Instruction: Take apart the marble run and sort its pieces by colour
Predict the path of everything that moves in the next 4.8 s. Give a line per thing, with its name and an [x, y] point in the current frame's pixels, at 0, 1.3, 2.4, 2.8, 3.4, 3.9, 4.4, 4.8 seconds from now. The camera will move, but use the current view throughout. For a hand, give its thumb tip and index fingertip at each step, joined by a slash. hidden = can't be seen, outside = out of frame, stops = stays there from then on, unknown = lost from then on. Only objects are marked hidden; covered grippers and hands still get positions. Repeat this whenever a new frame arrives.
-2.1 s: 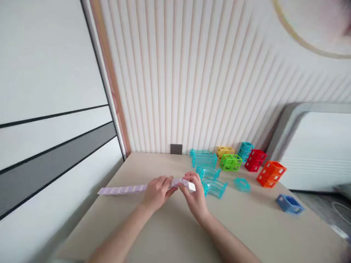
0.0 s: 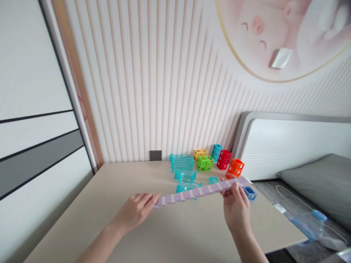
purple and white snake puzzle: [199, 192] [214, 221] [213, 219] [213, 220] [225, 221] stops
curved teal track: [188, 188] [188, 188] [188, 188] [188, 188] [188, 188] [188, 188] [188, 188] [175, 196]
curved teal track: [185, 176] [185, 176] [185, 176] [185, 176] [185, 176] [185, 176] [185, 176] [171, 183]
left hand: [149, 201]/[161, 194] [164, 222]/[170, 216] [162, 220]/[171, 213] [160, 222]/[163, 220] [161, 213]/[163, 211] [147, 182]/[152, 179] [160, 182]/[162, 178] [170, 197]/[167, 176]
right hand: [233, 182]/[229, 178] [255, 211]/[257, 215] [256, 215]/[254, 210] [250, 218]/[245, 210] [224, 222]/[216, 210] [161, 186]/[155, 184] [196, 164]/[197, 163] [178, 170]/[180, 165]

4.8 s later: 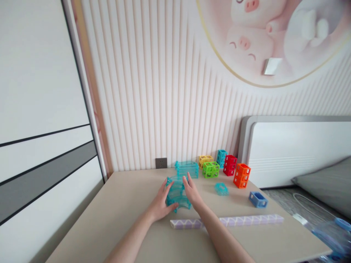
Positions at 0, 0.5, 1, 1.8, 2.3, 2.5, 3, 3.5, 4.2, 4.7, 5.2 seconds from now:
purple and white snake puzzle: [228, 221] [228, 221] [228, 221] [228, 221] [210, 212] [204, 208] stops
curved teal track: [181, 202] [176, 207] [176, 207] [173, 203] [152, 200] stops
curved teal track: hidden [160, 196] [142, 187] [125, 180] [124, 181] [126, 182] [123, 185] stops
curved teal track: hidden [168, 191] [152, 188] [141, 187] [141, 187] [141, 187] [143, 185] [144, 187] [143, 185] [142, 186] [141, 187]
curved teal track: [174, 181] [169, 181] [152, 175] stops
straight teal track: hidden hidden hidden hidden hidden hidden hidden [175, 168] [153, 175] [126, 183] [114, 184]
straight teal track: hidden hidden hidden hidden hidden hidden hidden hidden hidden [162, 181] [157, 186]
left hand: [177, 204]/[172, 183] [165, 198]/[166, 196] [147, 183]/[147, 187] [119, 180]/[121, 182] [126, 185]/[126, 186] [128, 186]/[128, 186] [141, 183]/[143, 183] [146, 184]/[148, 186] [143, 181]/[143, 178] [129, 177]/[129, 176] [111, 180]/[112, 177]
right hand: [183, 176]/[185, 172] [179, 190]/[179, 180] [179, 196]/[177, 187] [178, 205]/[174, 198] [156, 198]/[154, 192] [174, 173]/[171, 170] [187, 174]/[185, 162] [183, 173]/[183, 169] unknown

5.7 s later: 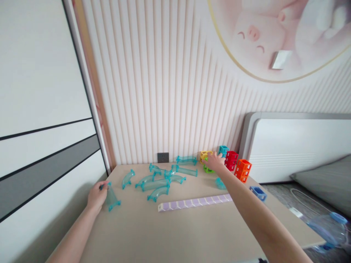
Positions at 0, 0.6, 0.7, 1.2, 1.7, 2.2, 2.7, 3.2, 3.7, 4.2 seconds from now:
green cube block: [212, 164] [196, 160] [179, 156] [156, 167] [166, 155] [162, 166] stops
green cube block: hidden hidden hidden [156, 178] [136, 175] [135, 180] [147, 179] [159, 177] stops
green cube block: hidden hidden hidden hidden hidden hidden hidden [144, 183] [139, 202] [142, 206]
green cube block: hidden [189, 160] [172, 160] [144, 170] [132, 164] [131, 169] [134, 171] [137, 173] [134, 174] [138, 176]
left hand: [106, 184]/[108, 184] [132, 174]/[132, 169] [150, 174]/[147, 163] [147, 167]/[143, 163] [131, 159]/[126, 152] [131, 162]/[125, 159] unknown
right hand: [203, 160]/[208, 156] [190, 157]/[193, 153] [178, 153]/[180, 154] [152, 160]/[154, 166] [161, 155]/[167, 154] [153, 162]/[159, 158] [144, 173]/[144, 169] [140, 192]/[144, 179] [138, 209]/[142, 190] [219, 185]/[221, 178]

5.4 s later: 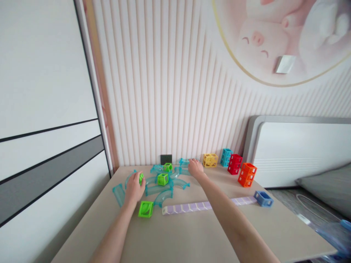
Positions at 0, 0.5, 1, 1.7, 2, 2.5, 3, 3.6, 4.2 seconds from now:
orange cube block: [245, 181] [245, 181] [245, 181] [245, 181] [245, 181] [238, 178] [231, 175] [156, 190] [124, 173]
orange cube block: [247, 175] [247, 175] [247, 175] [247, 175] [247, 175] [241, 172] [234, 170] [180, 179] hidden
orange cube block: [250, 168] [250, 168] [250, 168] [250, 168] [250, 168] [250, 168] [237, 165] [187, 172] [172, 197]
curved teal track: [157, 169] [157, 169] [157, 169] [146, 165] hidden hidden hidden hidden hidden
long wavy teal track: [187, 162] [186, 163] [161, 160] [105, 181] [111, 207] [116, 207] [117, 202] stops
left hand: [142, 178]/[143, 173] [142, 178]/[143, 173] [144, 175]/[139, 164] [109, 179]/[109, 177] [111, 189]/[112, 188] [116, 184]/[114, 183] [150, 184]/[150, 174] [160, 192]/[159, 178] [129, 172]/[126, 169]
right hand: [186, 166]/[188, 162] [189, 165]/[190, 161] [171, 161]/[170, 162] [151, 168]/[152, 166] [147, 171]/[150, 170] [231, 173]/[233, 164] [230, 170]/[238, 162] [182, 182]/[188, 168] [174, 207]/[176, 186]

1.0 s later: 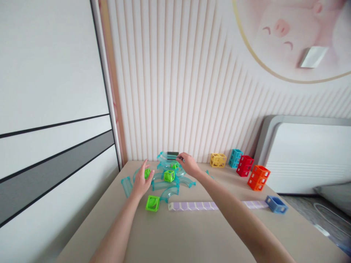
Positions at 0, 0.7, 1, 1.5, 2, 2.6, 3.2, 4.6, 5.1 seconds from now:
orange cube block: [256, 184] [256, 184] [256, 184] [248, 180] [241, 177] [163, 186] [133, 167] stops
orange cube block: [258, 178] [258, 178] [258, 178] [252, 175] [245, 172] [188, 177] hidden hidden [110, 212]
orange cube block: [261, 171] [261, 171] [261, 171] [261, 171] [249, 166] [196, 171] [180, 194] [191, 162] [191, 162]
curved teal track: [163, 166] [153, 161] hidden hidden hidden hidden hidden hidden hidden
long wavy teal track: [169, 156] [116, 173] [121, 198] [126, 198] [128, 193] stops
left hand: [152, 170]/[147, 160] [119, 172]/[119, 170] [121, 181]/[121, 181] [125, 177]/[123, 175] [157, 179]/[158, 170] [167, 188]/[166, 174] [137, 166]/[134, 164] unknown
right hand: [178, 158]/[177, 159] [158, 164]/[159, 163] [154, 167]/[157, 166] [241, 174]/[243, 166] [240, 172]/[250, 164] [190, 180]/[196, 166] [181, 204]/[183, 183] [202, 155]/[202, 152] [218, 157]/[218, 156]

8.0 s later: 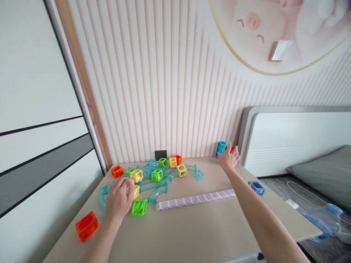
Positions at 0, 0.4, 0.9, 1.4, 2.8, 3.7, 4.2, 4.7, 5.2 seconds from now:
blue cube block: [256, 188] [256, 188] [256, 188] [256, 188] [256, 188] [225, 172] [211, 165] [157, 162] [157, 163]
orange cube block: [87, 226] [87, 226] [87, 226] [87, 226] hidden [91, 221] [99, 210] stops
red cube block: [224, 161] [222, 161] [157, 195] [145, 201] [143, 161] stops
red cube block: [226, 155] [224, 155] [162, 186] [149, 184] [126, 187] [124, 184] stops
red cube block: [233, 150] [225, 149] [169, 179] [154, 175] [158, 176] [173, 183] stops
left hand: [132, 182]/[134, 184] [137, 181]/[139, 181] [166, 195]/[164, 172] [150, 187]/[154, 171] [133, 178]/[133, 168] [97, 214]/[100, 203] [100, 212]/[105, 201] [103, 213]/[103, 197] [108, 217]/[111, 200]
right hand: [220, 153]/[229, 144] [221, 153]/[228, 146] [165, 194]/[168, 170] [152, 186]/[154, 165] [155, 181]/[154, 173] [238, 181]/[240, 175] [213, 165]/[208, 161] [158, 162]/[153, 156] [212, 144]/[215, 140]

